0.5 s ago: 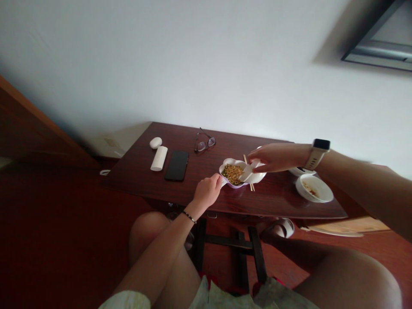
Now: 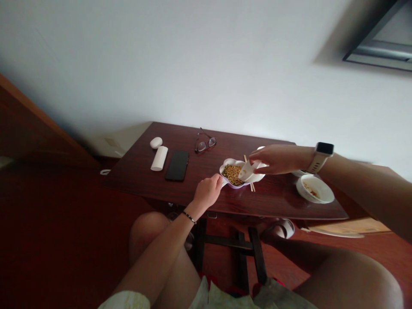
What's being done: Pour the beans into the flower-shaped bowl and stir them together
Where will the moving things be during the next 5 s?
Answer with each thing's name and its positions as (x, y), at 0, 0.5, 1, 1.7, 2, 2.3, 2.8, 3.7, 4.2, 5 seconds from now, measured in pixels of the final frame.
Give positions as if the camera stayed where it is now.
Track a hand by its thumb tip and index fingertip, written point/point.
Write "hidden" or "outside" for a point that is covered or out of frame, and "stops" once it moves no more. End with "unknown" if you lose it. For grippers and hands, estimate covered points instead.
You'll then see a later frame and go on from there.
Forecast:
flower-shaped bowl with handle: (234, 173) (234, 174) (233, 174) (236, 172) (235, 171) (235, 172) (239, 172) (242, 170) (244, 174) (247, 177)
small white bowl: (249, 170) (251, 171) (250, 168) (282, 180) (277, 178) stops
larger white bowl: (315, 189) (315, 189) (315, 189) (315, 189) (315, 189) (315, 189) (315, 189) (315, 189) (316, 187) (325, 188)
left hand: (221, 178)/(221, 182) (221, 178)/(221, 183) (221, 178)/(221, 183) (219, 177)/(219, 183) (219, 177)/(219, 181) (220, 177)/(219, 181) (228, 180)/(223, 189) (230, 178)/(227, 186) (230, 179)/(227, 188) (229, 182)/(227, 192)
right hand: (256, 170)/(254, 170) (255, 171)/(250, 170) (262, 174)/(256, 172) (287, 195)/(287, 192) (282, 192)/(281, 190) (281, 192)/(279, 188) (351, 199)/(364, 191) (332, 196)/(335, 192) (325, 192)/(324, 187) (334, 195)/(329, 187)

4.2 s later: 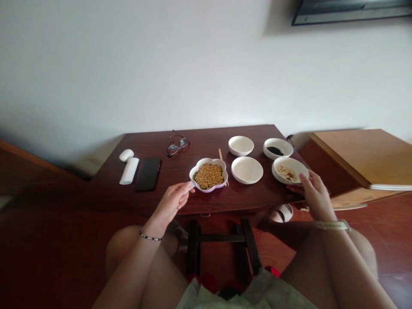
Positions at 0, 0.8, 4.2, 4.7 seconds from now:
larger white bowl: (290, 172) (299, 171) hidden hidden
right hand: (299, 175)/(300, 169) (308, 176)/(304, 169) unknown

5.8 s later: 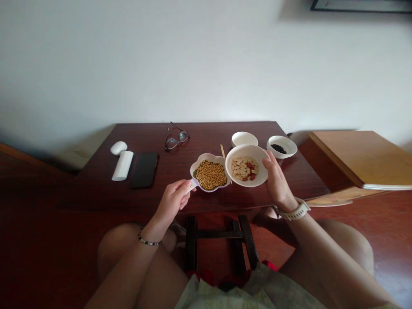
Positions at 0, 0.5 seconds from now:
larger white bowl: (247, 166) (233, 160)
right hand: (264, 158)/(253, 154) (245, 162)/(241, 145)

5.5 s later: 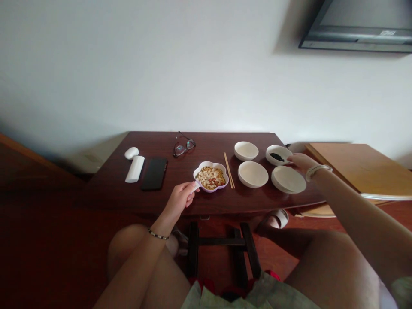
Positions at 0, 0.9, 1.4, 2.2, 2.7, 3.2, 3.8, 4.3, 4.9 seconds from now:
flower-shaped bowl with handle: (211, 176) (212, 177) (212, 178) (212, 178) (211, 178) (203, 179) stops
medium white bowl: hidden (227, 159) (220, 161) (217, 162) (225, 158) (246, 173) (274, 194) (280, 186) (288, 173)
left hand: (197, 182)/(199, 191) (197, 182)/(199, 192) (197, 182)/(199, 192) (198, 182)/(199, 192) (196, 184)/(197, 194) (188, 188)/(188, 197) (199, 186)/(198, 183) (252, 190)/(249, 170) (260, 187)/(253, 174)

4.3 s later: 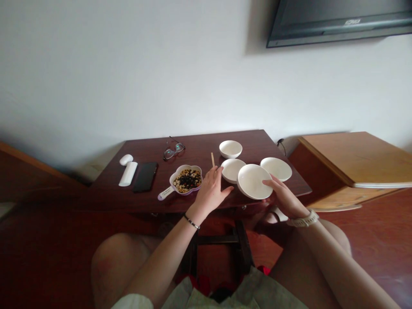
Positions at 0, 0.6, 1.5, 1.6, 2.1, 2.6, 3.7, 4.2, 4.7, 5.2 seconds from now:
medium white bowl: (255, 182) (266, 168) (259, 171) stops
pair of wooden chopsticks: (214, 164) (214, 164) (214, 164) (214, 164) (215, 168) (214, 179) (208, 198) (254, 196) (309, 174) (309, 173)
left hand: (231, 187)/(226, 168) (240, 184)/(234, 172) (229, 187)/(224, 174) (226, 188)/(220, 170) (227, 196)/(224, 183) (216, 213)/(220, 201) (208, 225)/(217, 217) (253, 241)/(257, 228) (236, 165)/(232, 159) (217, 151)/(217, 151)
right hand: (262, 180)/(257, 175) (271, 172)/(268, 169) (267, 169)/(263, 172) (267, 168)/(263, 171) (268, 167)/(263, 170) (272, 173)/(269, 170) (256, 190)/(258, 178) (245, 190)/(237, 188) (318, 163)/(299, 166) (318, 162)/(297, 165)

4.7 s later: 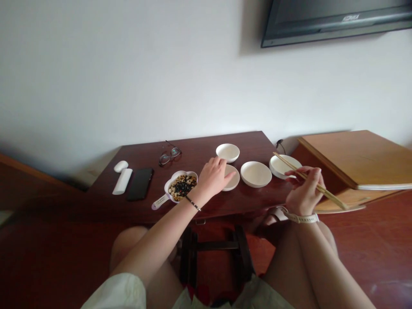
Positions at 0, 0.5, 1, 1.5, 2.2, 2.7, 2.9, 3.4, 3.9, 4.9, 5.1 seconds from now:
flower-shaped bowl with handle: (181, 185) (181, 185) (184, 186) (183, 188) (176, 190) (173, 191) (169, 190) (166, 189) (164, 191) (161, 190) (161, 190)
small white bowl: (228, 153) (228, 153) (228, 153) (228, 153) (222, 155) (206, 162) (201, 166) (195, 177) (196, 182) (196, 182) (197, 178)
pair of wooden chopsticks: (309, 180) (309, 179) (288, 180) (242, 159) (223, 152) (209, 162) (206, 166) (205, 181) (236, 186) (276, 180) (275, 177)
left hand: (233, 171)/(228, 164) (214, 156)/(213, 155) (175, 195)/(172, 183) (168, 197)/(166, 188) (169, 207)/(159, 190) (166, 207)/(156, 190) (163, 205)/(152, 191) (160, 205)/(148, 192) (158, 206)/(146, 192) (218, 194)/(223, 185) (221, 191)/(223, 187)
right hand: (319, 169)/(299, 171) (318, 167)/(297, 170) (286, 170)/(279, 157) (229, 163)/(230, 161) (219, 159)/(218, 160) (204, 169)/(205, 168) (202, 173)/(202, 174) (203, 186)/(201, 189) (223, 191)/(223, 190) (255, 184)/(261, 179) (255, 182)/(260, 178)

